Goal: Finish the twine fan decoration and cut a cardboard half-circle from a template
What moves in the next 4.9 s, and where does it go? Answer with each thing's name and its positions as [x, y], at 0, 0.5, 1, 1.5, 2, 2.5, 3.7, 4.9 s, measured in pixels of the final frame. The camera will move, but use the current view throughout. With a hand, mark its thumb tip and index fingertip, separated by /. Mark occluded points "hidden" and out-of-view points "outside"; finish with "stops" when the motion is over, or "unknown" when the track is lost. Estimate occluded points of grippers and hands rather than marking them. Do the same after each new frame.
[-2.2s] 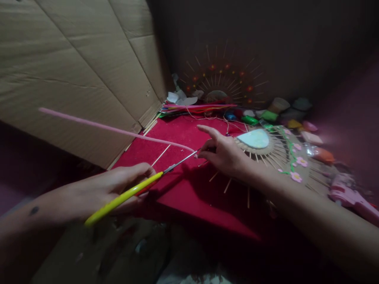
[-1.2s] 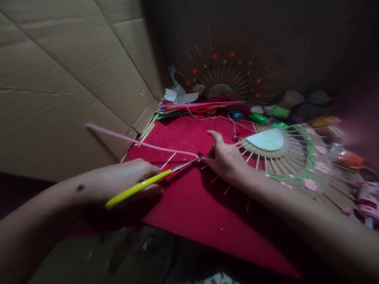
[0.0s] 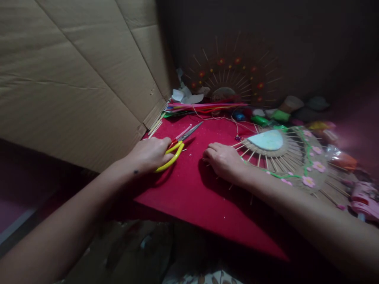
pink pipe cleaner: [176, 138] [173, 141] [180, 107] [196, 182] [194, 170] [204, 162] [190, 187] [200, 187]
left hand: [174, 153]/[167, 151] [178, 135]/[173, 139] [179, 106]/[180, 107] [202, 168]/[197, 176] [204, 174]/[206, 178] [211, 167]/[213, 169] [217, 192]/[215, 198] [215, 182]/[212, 190]
right hand: [206, 156]/[207, 159] [205, 158]/[207, 161] [233, 158]/[228, 159] [236, 171]/[232, 175] [229, 172]/[222, 173] [222, 174]/[220, 175] unknown

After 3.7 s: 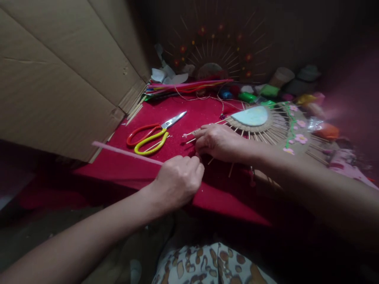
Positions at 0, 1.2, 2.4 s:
pink pipe cleaner: [148, 160] [150, 156] [144, 124]
left hand: [194, 169]/[194, 176] [191, 160]/[189, 168] [185, 144]/[185, 147]

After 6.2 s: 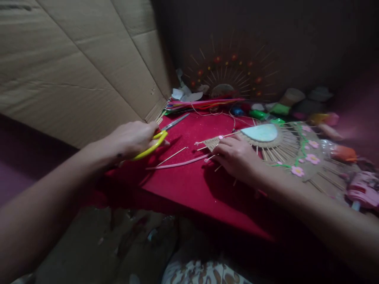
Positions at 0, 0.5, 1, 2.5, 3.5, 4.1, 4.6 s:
scissors with yellow and red handles: [159, 134] [167, 135] stops
pink pipe cleaner: [179, 164] [179, 164] [185, 160] [188, 186] [188, 186] [192, 178] [193, 180]
twine fan with pink flowers: [269, 151] [270, 150] [277, 149] [276, 150] [270, 149] [276, 152] [274, 152]
left hand: [165, 142]/[154, 140] [170, 135]/[165, 137] [190, 158]/[185, 163] [219, 188]/[221, 180] [215, 187]/[219, 179] [224, 183]/[223, 186] [226, 181]/[225, 184]
right hand: [212, 154]/[215, 157] [253, 154]/[252, 158] [270, 158]/[268, 161] [288, 141]/[285, 142] [273, 149]/[268, 152] [248, 180]/[246, 184] [242, 178]/[240, 183]

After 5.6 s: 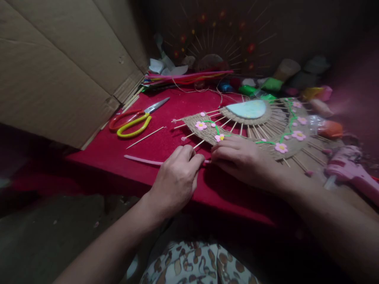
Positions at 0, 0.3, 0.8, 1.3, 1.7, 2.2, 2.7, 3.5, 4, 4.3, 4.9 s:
pink pipe cleaner: [166, 164] [164, 164] [171, 173] [168, 178] [168, 163] [169, 165] [169, 166] [175, 173] [180, 168] [175, 164] [169, 153]
twine fan with pink flowers: [253, 129] [253, 130] [255, 130] [256, 129] [261, 130] stops
left hand: [197, 164]/[202, 167] [200, 163]/[200, 168] [211, 169]/[209, 174] [209, 175]/[210, 182] [206, 156]/[208, 159] [204, 157]/[206, 160] [205, 160]/[207, 162] [206, 173]/[204, 183] [214, 165]/[212, 169] [211, 163]/[206, 166] [206, 161]/[201, 162]
right hand: [215, 159]/[213, 165] [214, 158]/[211, 165] [212, 153]/[212, 163] [214, 152]/[216, 164] [219, 153]/[216, 162] [214, 154]/[213, 162] [215, 155]/[214, 163] [219, 153]/[218, 162] [223, 157]/[216, 164] [217, 155]/[217, 164] [212, 163]/[210, 168]

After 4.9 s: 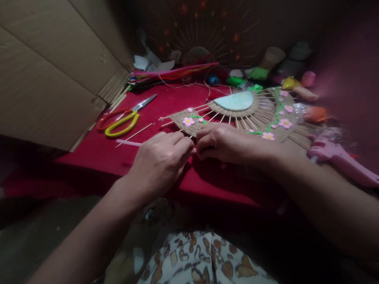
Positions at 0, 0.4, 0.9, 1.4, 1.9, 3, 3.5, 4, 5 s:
scissors with yellow and red handles: [129, 113] [129, 113] [129, 113] [129, 113] [129, 113] [124, 111] [128, 145] [134, 197] [144, 182]
pink pipe cleaner: [154, 148] [152, 147] [160, 167] [159, 165] [155, 157] [146, 150] [149, 164] [147, 145] [149, 144]
twine fan with pink flowers: [241, 121] [240, 121] [241, 120] [242, 120] [241, 122] [235, 118] stops
left hand: [191, 152]/[188, 154] [197, 157]/[190, 163] [196, 166]/[197, 164] [187, 162]/[190, 165] [186, 156]/[183, 162] [125, 121]/[118, 123] unknown
right hand: [199, 154]/[198, 159] [197, 151]/[199, 160] [202, 147]/[199, 157] [201, 145]/[200, 155] [199, 150]/[199, 159] [191, 147]/[192, 154] [193, 143]/[196, 149] [192, 143]/[196, 145] [190, 143]/[196, 146]

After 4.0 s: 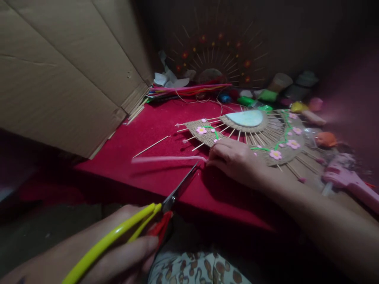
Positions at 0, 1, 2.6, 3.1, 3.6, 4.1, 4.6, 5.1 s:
scissors with yellow and red handles: [155, 213] [170, 198] [130, 141] [142, 126] [152, 115] stops
pink pipe cleaner: [169, 159] [169, 158] [180, 161] [180, 161] [170, 136] [163, 118] [158, 105] [170, 110]
twine fan with pink flowers: [250, 137] [252, 137] [252, 136] [248, 133] [257, 131] [272, 127] [258, 124] [253, 121]
left hand: [157, 238]/[148, 260] [180, 223]/[156, 254] [149, 158]/[138, 157] unknown
right hand: [209, 159]/[213, 161] [208, 158]/[212, 162] [207, 159]/[208, 164] [206, 163]/[203, 164] [214, 156]/[212, 160] [243, 144]/[240, 150] [260, 141]/[251, 147] [264, 138]/[256, 139]

